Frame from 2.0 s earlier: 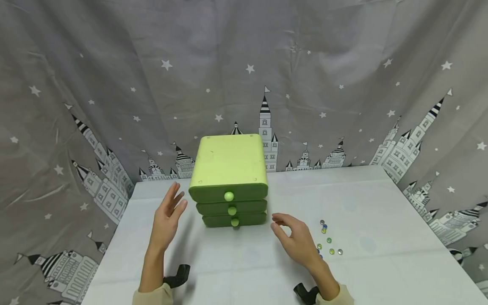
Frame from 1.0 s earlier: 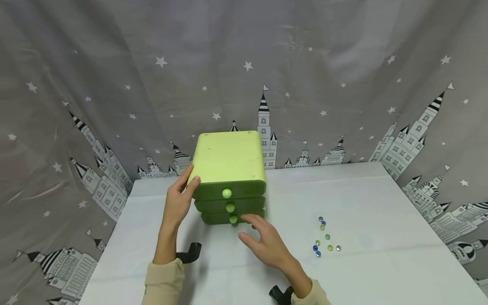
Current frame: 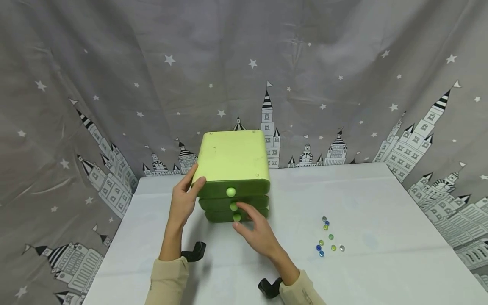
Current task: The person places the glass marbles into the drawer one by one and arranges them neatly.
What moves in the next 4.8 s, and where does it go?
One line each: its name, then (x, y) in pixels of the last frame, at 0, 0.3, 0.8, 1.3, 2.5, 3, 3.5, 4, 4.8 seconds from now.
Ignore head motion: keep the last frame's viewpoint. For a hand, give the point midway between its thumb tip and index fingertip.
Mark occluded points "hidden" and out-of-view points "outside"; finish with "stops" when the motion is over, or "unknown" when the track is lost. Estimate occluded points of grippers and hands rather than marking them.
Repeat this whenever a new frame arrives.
green middle drawer with round knob: (233, 202) (233, 202) (233, 202) (233, 205) (232, 211) (232, 213) stops
right hand: (226, 212) (223, 211) (220, 210) (221, 211) (219, 231) (219, 235) unknown

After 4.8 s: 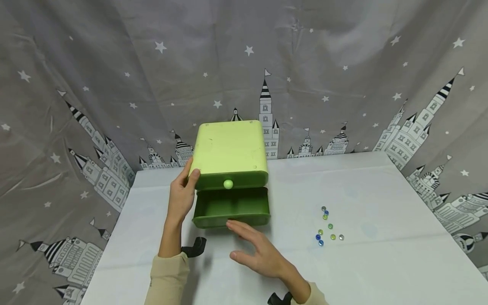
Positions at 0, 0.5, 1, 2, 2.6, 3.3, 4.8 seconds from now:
right hand: (221, 237) (249, 233) (287, 232) (308, 237) (311, 236) (313, 236) (315, 236)

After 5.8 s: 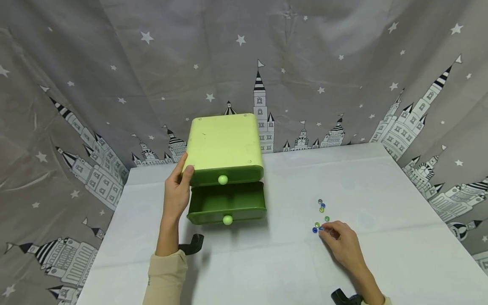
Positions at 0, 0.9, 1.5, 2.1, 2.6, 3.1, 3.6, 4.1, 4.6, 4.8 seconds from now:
blue glass marble: (321, 228) (318, 227) (302, 225) (283, 220) (272, 217) (256, 211) (244, 201) (239, 192) stops
right hand: (311, 229) (308, 228) (292, 227) (273, 222) (262, 220) (246, 214) (233, 204) (229, 194) stops

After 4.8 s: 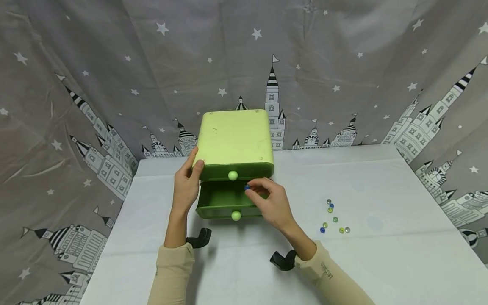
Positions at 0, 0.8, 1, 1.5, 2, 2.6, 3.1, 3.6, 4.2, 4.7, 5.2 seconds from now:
right hand: (237, 189) (239, 188) (238, 189) (240, 192) (247, 195) (264, 203) (281, 214) (302, 215) (317, 213) (320, 217) (320, 221)

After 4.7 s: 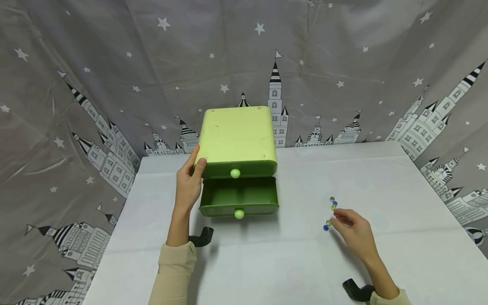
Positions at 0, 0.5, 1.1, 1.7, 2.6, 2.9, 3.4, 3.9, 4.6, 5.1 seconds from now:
right hand: (323, 215) (323, 219) (330, 219) (339, 219) (332, 219) stops

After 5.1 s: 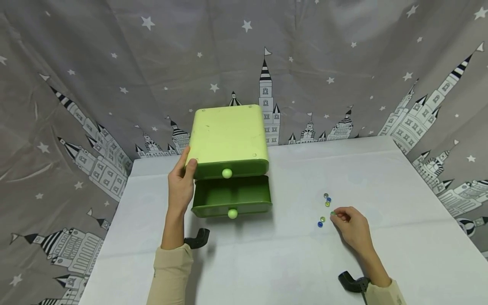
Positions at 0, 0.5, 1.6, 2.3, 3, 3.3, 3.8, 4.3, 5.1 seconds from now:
green glass marble: (332, 213) (333, 213) (336, 208) (336, 205) (325, 203) (320, 202) (316, 202) (311, 201) (302, 200)
right hand: (324, 215) (325, 214) (326, 210) (327, 206) (316, 204) (311, 204) (306, 205) (301, 204) (293, 203)

